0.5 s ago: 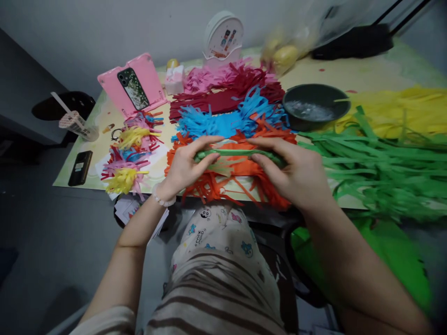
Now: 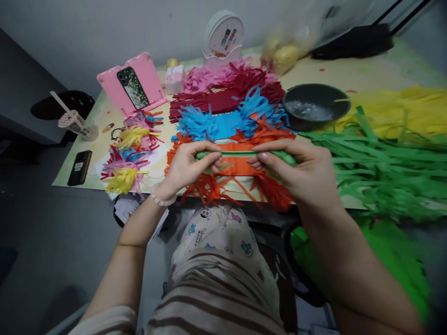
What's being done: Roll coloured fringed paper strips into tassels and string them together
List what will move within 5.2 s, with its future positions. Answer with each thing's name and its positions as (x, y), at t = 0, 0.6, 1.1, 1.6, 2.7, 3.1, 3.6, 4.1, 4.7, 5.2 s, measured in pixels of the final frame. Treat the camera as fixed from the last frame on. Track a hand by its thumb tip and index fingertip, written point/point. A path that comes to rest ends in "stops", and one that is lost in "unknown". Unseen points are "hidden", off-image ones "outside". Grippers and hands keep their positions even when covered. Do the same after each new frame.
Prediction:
green fringed paper strip: (237, 154) (237, 164) (243, 172) (216, 164) (202, 144) (204, 147) (187, 171) (194, 182) (204, 187) (215, 187)
left hand: (228, 154)/(223, 156) (219, 167)/(216, 170) (227, 165)/(226, 169) (217, 163)/(216, 159) (188, 126)/(187, 136) (211, 135)/(206, 141) (207, 161)/(207, 162) (211, 165)/(209, 169) (226, 172)/(223, 174) (231, 173)/(225, 172)
right hand: (252, 156)/(252, 153) (262, 169)/(252, 170) (259, 169)/(245, 158) (218, 170)/(221, 169) (307, 72)/(304, 86) (260, 115)/(255, 113) (207, 160)/(211, 156) (211, 166)/(212, 164) (219, 165)/(225, 169) (227, 162)/(233, 168)

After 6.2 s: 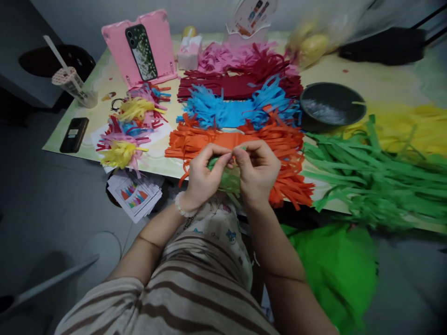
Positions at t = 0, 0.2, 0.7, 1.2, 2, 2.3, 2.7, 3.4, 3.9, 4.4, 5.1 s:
green fringed paper strip: (226, 172) (227, 174) (215, 166) (190, 159) (136, 102) (134, 103) stops
left hand: (235, 154)/(229, 157) (238, 156)/(230, 156) (225, 153)/(219, 159) (206, 159)/(202, 156) (147, 107)/(146, 106) (147, 105)/(142, 99) (394, 150)/(372, 152) (415, 184)/(407, 183) outside outside outside
right hand: (235, 146)/(236, 153) (233, 149)/(235, 152) (238, 141)/(239, 154) (216, 140)/(220, 155) (235, 159)/(229, 163) (304, 184)/(300, 185) outside (444, 196)/(423, 190) outside outside (439, 180)/(433, 165)

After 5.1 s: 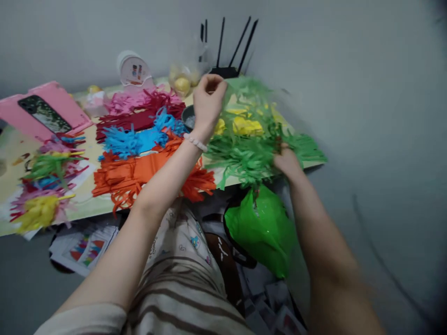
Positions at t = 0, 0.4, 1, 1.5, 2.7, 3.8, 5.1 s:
green fringed paper strip: (246, 98) (138, 131) (116, 174) (119, 177) (120, 177) (122, 167) (129, 171)
left hand: (219, 87)/(220, 85) (129, 137)/(126, 140) (95, 187)/(99, 177) (97, 190)/(116, 175) (109, 175)/(96, 185) (106, 174)/(110, 170) (113, 174)/(113, 174)

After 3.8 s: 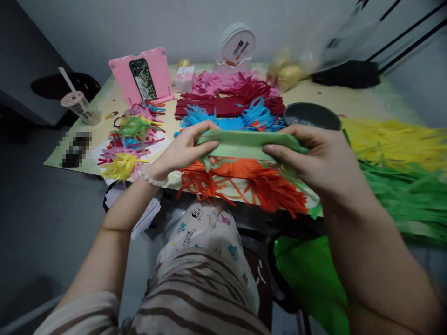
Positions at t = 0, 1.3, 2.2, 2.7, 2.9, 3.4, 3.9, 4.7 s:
green fringed paper strip: (241, 143) (240, 151) (236, 152) (238, 151) (235, 154) (237, 176) (228, 172) (226, 129)
left hand: (228, 146)/(220, 142) (230, 148)/(217, 148) (224, 155)/(221, 148) (224, 152)/(223, 152) (219, 156)/(217, 157) (233, 181)/(227, 180) (216, 172)/(227, 173) (206, 115)/(208, 118)
right hand: (258, 149)/(266, 150) (259, 155)/(262, 155) (251, 158)/(250, 154) (250, 156)/(251, 151) (249, 160)/(249, 156) (247, 190)/(242, 196) (228, 177)/(224, 180) (258, 115)/(250, 113)

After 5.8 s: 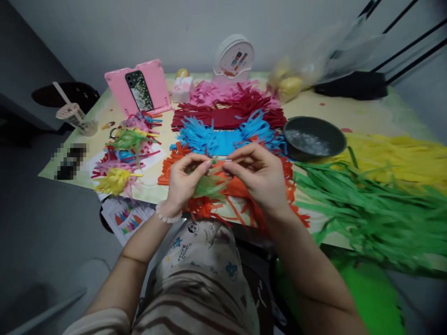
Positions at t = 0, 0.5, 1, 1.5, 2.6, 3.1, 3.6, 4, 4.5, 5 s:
green fringed paper strip: (208, 181) (183, 196) (181, 206) (198, 218) (167, 216) (64, 195) (98, 191) (114, 186) stops
left hand: (215, 162)/(211, 165) (204, 181)/(201, 182) (208, 189)/(206, 190) (215, 192)/(209, 189) (188, 199)/(192, 196) (78, 191)/(85, 189) (128, 176)/(128, 165) (169, 177)/(172, 173) (337, 333)/(328, 332) (317, 303)/(312, 304)
right hand: (222, 164)/(231, 162) (201, 182)/(209, 180) (201, 187)/(211, 186) (207, 188)/(215, 188) (188, 191)/(197, 194) (157, 216)/(162, 205) (208, 224)/(209, 217) (339, 257)/(327, 250) unknown

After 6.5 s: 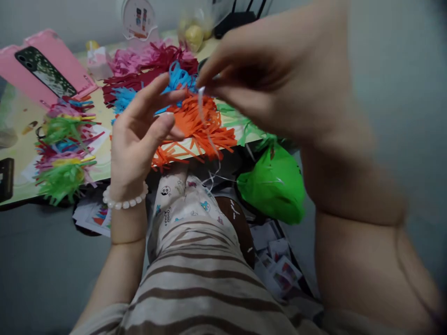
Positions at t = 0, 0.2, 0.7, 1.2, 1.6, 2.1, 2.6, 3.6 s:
thin white string: (203, 116) (186, 128) (183, 162) (164, 137) (154, 135) (141, 151) (142, 157) (148, 156)
thin needle: hidden hidden hidden hidden (201, 94) (146, 146) (145, 138) hidden
left hand: (183, 129)/(185, 100) (153, 129)/(154, 136) (184, 162)/(180, 170) (160, 130)/(161, 143) (153, 127)/(157, 139) (139, 141)/(144, 153) (142, 141)/(146, 156) (136, 147)/(144, 160)
right hand: (204, 88)/(194, 87) (192, 124)/(189, 123) (184, 165)/(185, 168) (213, 112)/(219, 113) (200, 95)/(202, 97) (145, 147)/(149, 146) (147, 131)/(151, 137) (149, 152)/(149, 152)

